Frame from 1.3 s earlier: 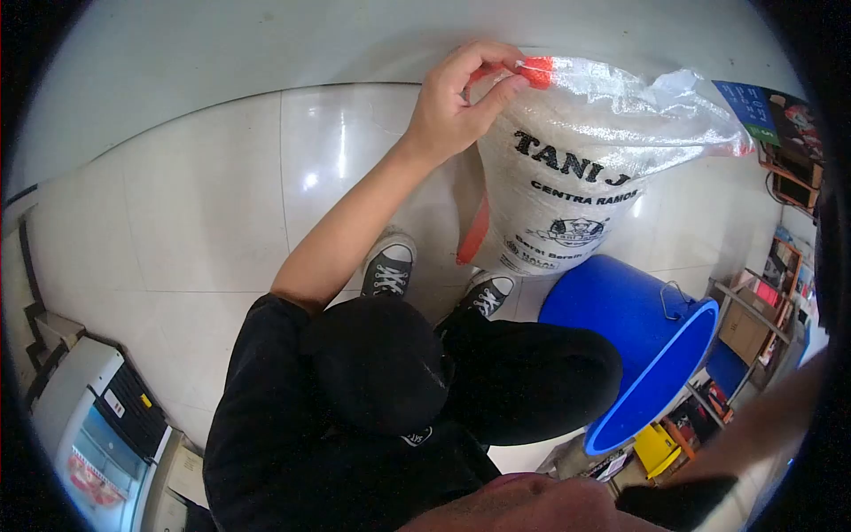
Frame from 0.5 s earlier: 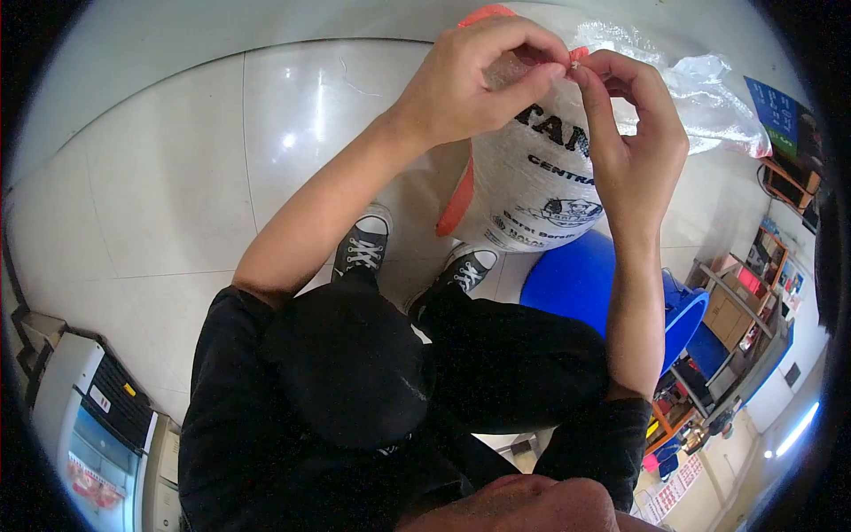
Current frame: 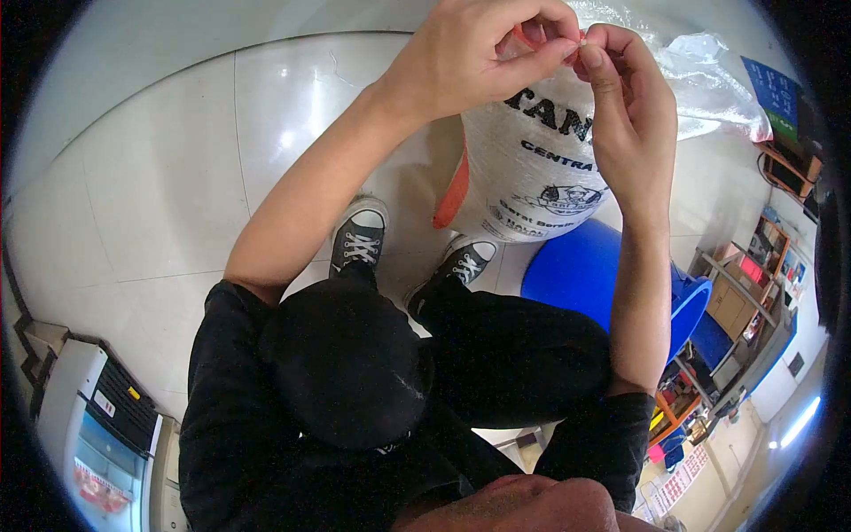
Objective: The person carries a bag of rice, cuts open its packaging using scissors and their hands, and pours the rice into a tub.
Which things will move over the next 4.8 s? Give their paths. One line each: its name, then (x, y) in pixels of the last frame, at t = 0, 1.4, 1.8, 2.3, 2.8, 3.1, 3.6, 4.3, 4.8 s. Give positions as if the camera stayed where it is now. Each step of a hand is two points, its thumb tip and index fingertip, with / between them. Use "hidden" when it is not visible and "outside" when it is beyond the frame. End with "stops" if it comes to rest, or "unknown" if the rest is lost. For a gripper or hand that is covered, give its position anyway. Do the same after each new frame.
left hand: (567, 43)/(566, 31) (569, 33)/(573, 33) (563, 32)/(570, 31) (550, 27)/(555, 19) (544, 41)/(550, 11) (542, 44)/(551, 21) (541, 53)/(550, 48) (535, 73)/(541, 54) (525, 51)/(527, 53)
right hand: (588, 48)/(579, 38) (600, 45)/(591, 42) (589, 55)/(582, 42) (582, 61)/(584, 42) (585, 62)/(580, 46) (569, 55)/(568, 38) (569, 89)/(572, 75) (558, 97)/(564, 81) (549, 99)/(551, 84)

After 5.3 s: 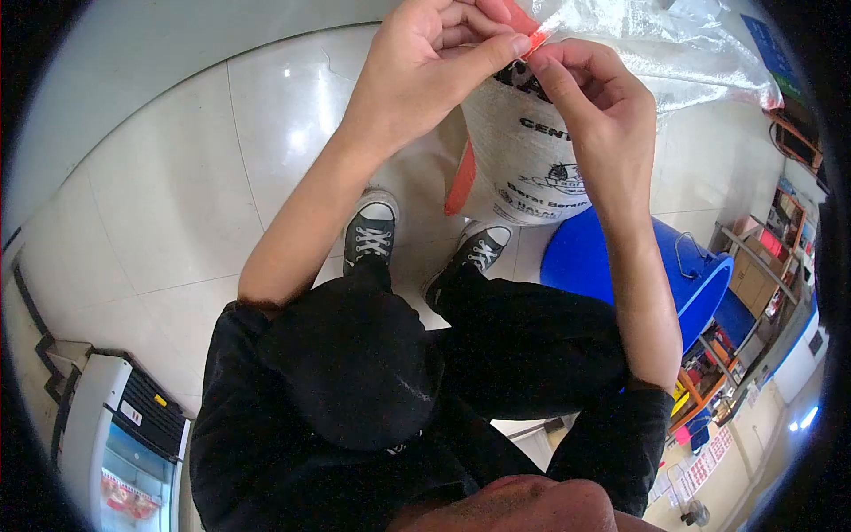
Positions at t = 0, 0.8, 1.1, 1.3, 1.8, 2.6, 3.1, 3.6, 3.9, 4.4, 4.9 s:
white rice sack with orange edges: (548, 120) (549, 121) (549, 119) (551, 118) (550, 121) (551, 119) (551, 118) (554, 119) (576, 116) (658, 154) (655, 167)
left hand: (518, 39)/(505, 19) (536, 47)/(525, 40) (541, 50)/(527, 53) (546, 46)/(535, 48) (537, 42)/(537, 47) (513, 53)/(514, 34) (520, 55)/(519, 45) (464, 27)/(462, 26) (518, 70)/(512, 52) (549, 27)/(506, 54) outside/(524, 31)
right hand: (539, 64)/(537, 56) (546, 68)/(540, 65) (548, 72)/(543, 72) (551, 68)/(542, 69) (544, 75)/(536, 69) (552, 71)/(535, 68) (549, 75)/(538, 74) (557, 87)/(556, 78) (549, 89)/(547, 98) (526, 138)/(531, 176) (556, 55)/(542, 74)

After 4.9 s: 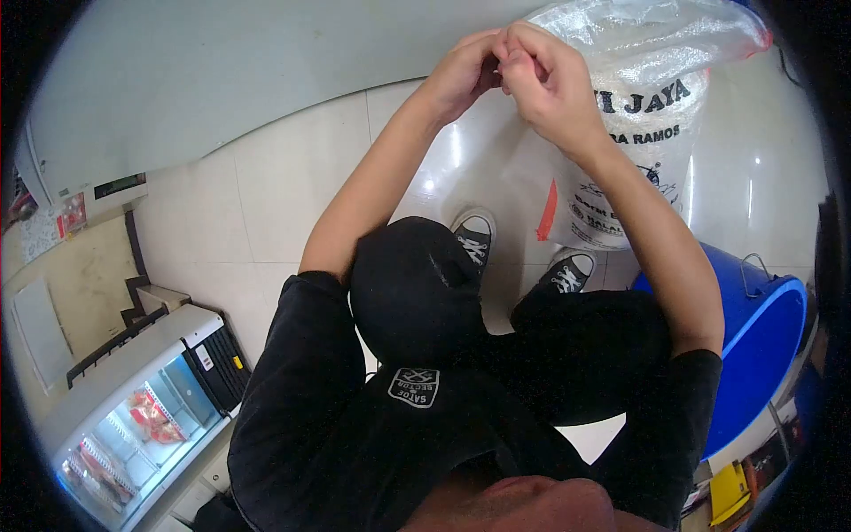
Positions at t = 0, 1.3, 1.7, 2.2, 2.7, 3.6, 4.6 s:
white rice sack with orange edges: (632, 122) (594, 95) (632, 128) (676, 184) (632, 103) (590, 73) (596, 76)
left hand: (506, 36)/(521, 54) outside/(530, 8) (620, 1)/(616, 46) (692, 56)/(666, 109) outside outside (350, 382)/(326, 335)
right hand: (509, 56)/(510, 69) (728, 24)/(718, 28) unknown

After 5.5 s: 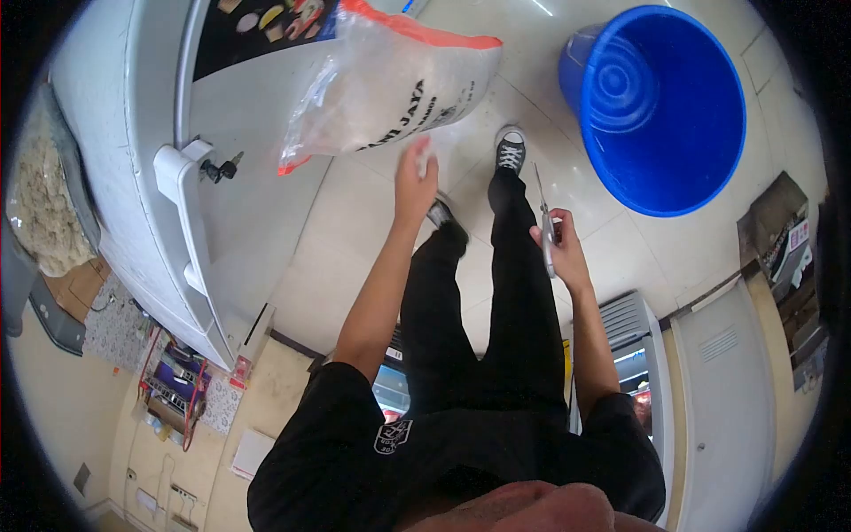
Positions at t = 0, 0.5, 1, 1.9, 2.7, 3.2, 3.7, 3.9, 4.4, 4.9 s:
white rice sack with orange edges: (390, 86) (394, 88) (379, 90) (368, 72) (354, 83) (356, 85) (364, 87) stops
silver metal scissors: (547, 226) (491, 167) (448, 201) (472, 129) (486, 100) (471, 104) (446, 109) (441, 110) (439, 116) (420, 132)
left hand: (433, 160)/(425, 142) (366, 52)/(358, 29) (304, 170)/(291, 153) (362, 90)/(368, 105) (404, 82)/(411, 93) (407, 87)/(413, 100) (412, 106)/(418, 118) (409, 108)/(416, 120) (404, 113)/(410, 124) (402, 130)/(408, 138)
right hand: (534, 228)/(551, 216) (465, 172)/(475, 159) (426, 201)/(438, 193) (449, 128)/(463, 141) (462, 99)/(494, 104) (443, 97)/(473, 109) (430, 97)/(448, 128) (426, 100)/(444, 130) (427, 106)/(437, 136) (408, 110)/(409, 148)

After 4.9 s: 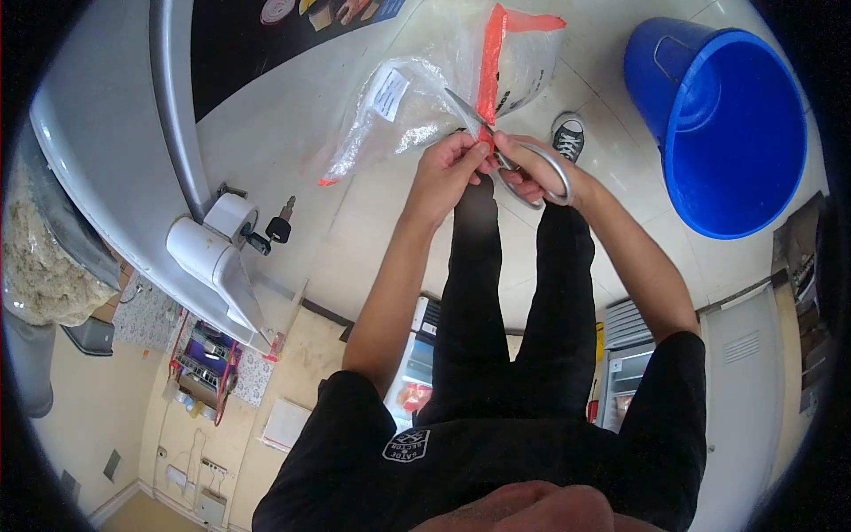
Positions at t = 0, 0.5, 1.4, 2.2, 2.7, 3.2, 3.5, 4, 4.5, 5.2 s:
white rice sack with orange edges: (436, 80) (439, 74) (436, 81) (455, 38) (464, 52) (464, 60) (464, 55) (435, 46) (418, 66) (412, 70)
silver metal scissors: (508, 149) (538, 191) (505, 71) (529, 8) (515, 13) (520, 8) outside (582, 35) (531, 104) (541, 151)
left hand: (487, 145)/(492, 153) (426, 145)/(426, 158) (447, 89)/(433, 61) (415, 59)/(443, 43) (440, 37)/(447, 31) (431, 48)/(453, 29) (431, 48)/(443, 12) (445, 61)/(421, 44) (467, 102)/(451, 95) (451, 125)/(440, 129)
right hand: (500, 126)/(494, 167) (535, 179)/(527, 208) (474, 80)/(507, 51) (500, 22)/outside (481, 29)/(508, 10) (499, 16)/outside (485, 10)/outside (531, 51)/(554, 41) (512, 88)/(539, 141) (535, 127)/(538, 180)

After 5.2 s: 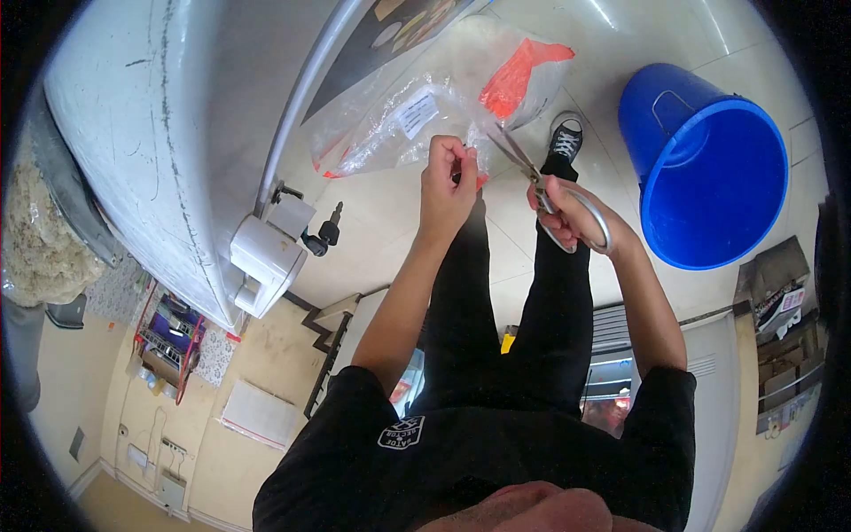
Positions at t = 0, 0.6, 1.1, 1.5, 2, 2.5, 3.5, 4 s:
white rice sack with orange edges: (445, 93) (442, 94) (441, 99) (441, 94) (440, 96) (435, 100) (429, 104) (447, 114)
silver metal scissors: (548, 189) (516, 158) (534, 155) (534, 173) (516, 147) (516, 129) (483, 109) (524, 147)
left hand: (472, 151)/(463, 153) (498, 165)/(490, 163) (464, 200)/(458, 202) (470, 132)/(458, 152) (456, 142)/(455, 163) (458, 143)/(457, 162) (479, 148)/(477, 162) (448, 200)/(454, 214)
right hand: (549, 172)/(540, 210) (507, 141)/(511, 180) (523, 129)/(527, 178) (523, 164)/(538, 196) (500, 140)/(527, 175) (484, 145)/(520, 118) (457, 122)/(503, 133) (506, 162)/(534, 153)

